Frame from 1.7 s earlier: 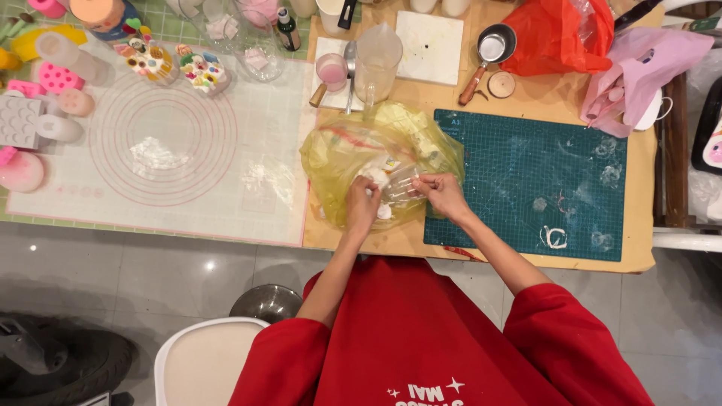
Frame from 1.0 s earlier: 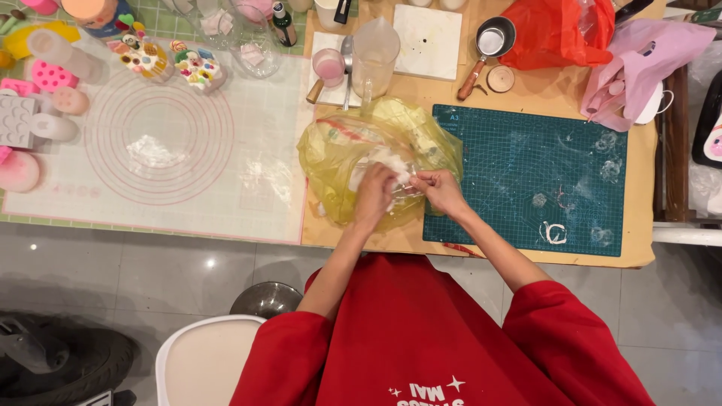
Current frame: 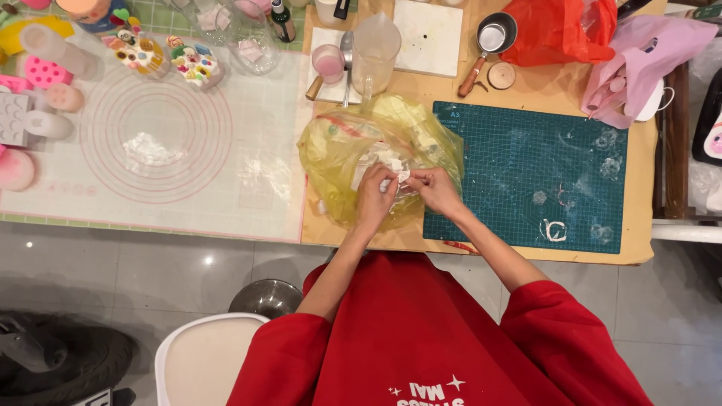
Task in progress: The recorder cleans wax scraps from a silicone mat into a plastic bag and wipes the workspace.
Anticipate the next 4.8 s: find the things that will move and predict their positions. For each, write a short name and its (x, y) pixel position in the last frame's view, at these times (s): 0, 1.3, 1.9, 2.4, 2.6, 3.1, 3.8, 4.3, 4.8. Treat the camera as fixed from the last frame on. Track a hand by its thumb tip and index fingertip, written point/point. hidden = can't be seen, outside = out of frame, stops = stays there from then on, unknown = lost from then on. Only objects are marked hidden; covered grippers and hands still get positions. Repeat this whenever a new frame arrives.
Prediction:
crumpled white tissue: (395, 175) (394, 176) (388, 187) (388, 185) (393, 177) (393, 183) (389, 184) (377, 169) (390, 163)
left hand: (397, 180)/(393, 178) (394, 178)/(390, 176) (394, 169)/(391, 167) (395, 168)/(394, 164) (394, 169)/(394, 164) (395, 181)/(393, 175) (391, 182)/(388, 177) (372, 162)/(371, 158) (382, 160)/(382, 151)

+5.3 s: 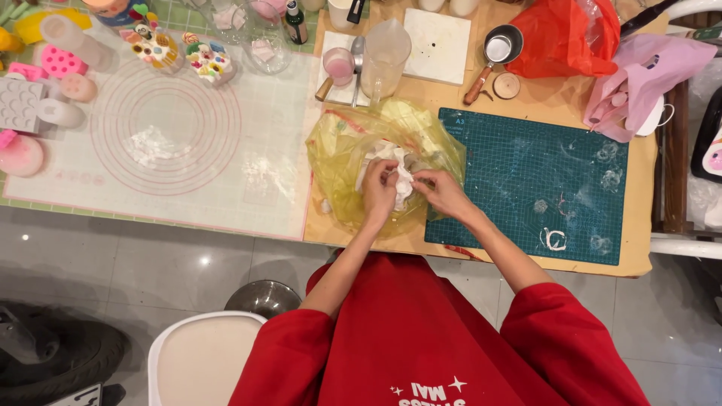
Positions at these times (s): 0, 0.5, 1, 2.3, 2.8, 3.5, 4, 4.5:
crumpled white tissue: (403, 179) (407, 184) (405, 182) (400, 190) (403, 189) (389, 182) (408, 193) (393, 188)
left hand: (396, 175)/(397, 166) (409, 185)/(407, 165) (409, 178)/(403, 164) (400, 186)/(395, 173) (402, 181)/(395, 172) (379, 172)/(378, 160) (405, 186)/(401, 173) (386, 176)/(384, 167)

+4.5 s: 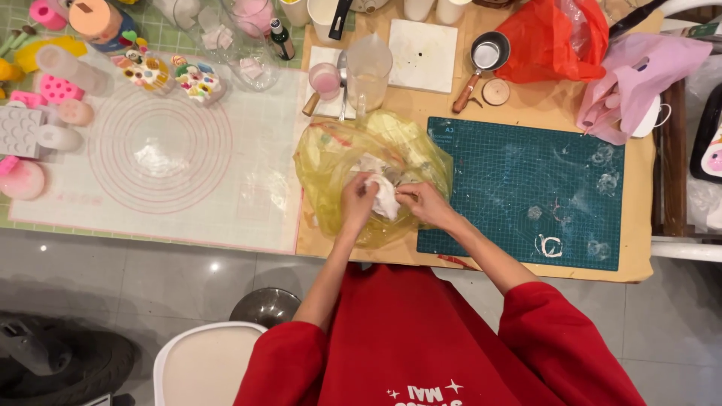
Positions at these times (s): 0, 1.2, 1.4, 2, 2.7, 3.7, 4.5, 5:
clear glass jar: (393, 195) (396, 201) (394, 195) (400, 192) (411, 187) (448, 105) (444, 63) (420, 89)
crumpled white tissue: (384, 196) (391, 200) (384, 190) (391, 182) (376, 184) (372, 197) (362, 224) (362, 224)
left hand: (376, 184)/(375, 176) (388, 195)/(380, 187) (372, 184)/(369, 177) (375, 192)/(382, 179) (358, 185)/(360, 170) (365, 202)/(368, 180) (387, 193)/(387, 184) (355, 196)/(361, 196)
right hand: (399, 197)/(395, 197) (404, 203)/(396, 200) (404, 200)/(402, 199) (410, 200)/(406, 196) (430, 191)/(425, 192) (470, 106)/(461, 107) (447, 63)/(449, 44) (472, 133)/(425, 134)

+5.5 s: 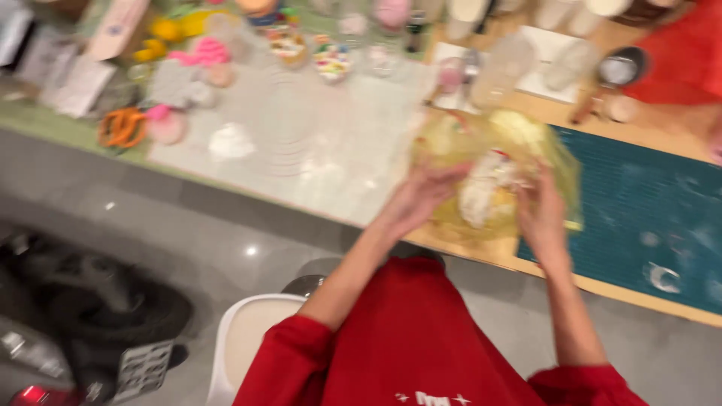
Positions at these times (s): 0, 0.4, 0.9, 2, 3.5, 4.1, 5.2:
fresh white tissue piece: hidden hidden hidden hidden (84, 87) (179, 47) (129, 45)
left hand: (430, 160)/(469, 167) (430, 163)/(455, 151) (80, 86)/(115, 56) outside/(2, 20) (10, 107)/(75, 79) outside (116, 45)/(124, 26)
right hand: (512, 187)/(517, 175) (518, 179)/(535, 161) (320, 59)/(299, 66) (87, 44)/(98, 45) (66, 89)/(101, 73) (184, 1)/(177, 28) (162, 60)/(102, 42)

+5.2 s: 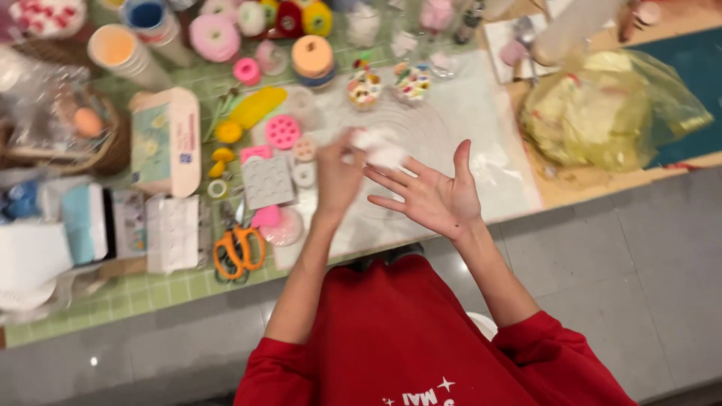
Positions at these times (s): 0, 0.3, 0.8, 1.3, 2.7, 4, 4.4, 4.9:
fresh white tissue piece: (380, 148) (518, 176) (683, 141) outside outside (639, 152) (644, 104) (641, 121)
left hand: (363, 154)/(372, 133) (489, 173)/(506, 151) (648, 138)/(665, 129) (667, 123)/(698, 96) (708, 146)/outside (578, 103)/(581, 102) (607, 112)/(609, 106) (672, 107)/(673, 92)
right hand: (471, 137)/(386, 152) (562, 140)/(486, 130) outside/(652, 105) (623, 152)/(620, 121) (584, 147)/(581, 137) (646, 140)/(646, 131) (650, 114)/(640, 102) (632, 147)/(633, 113)

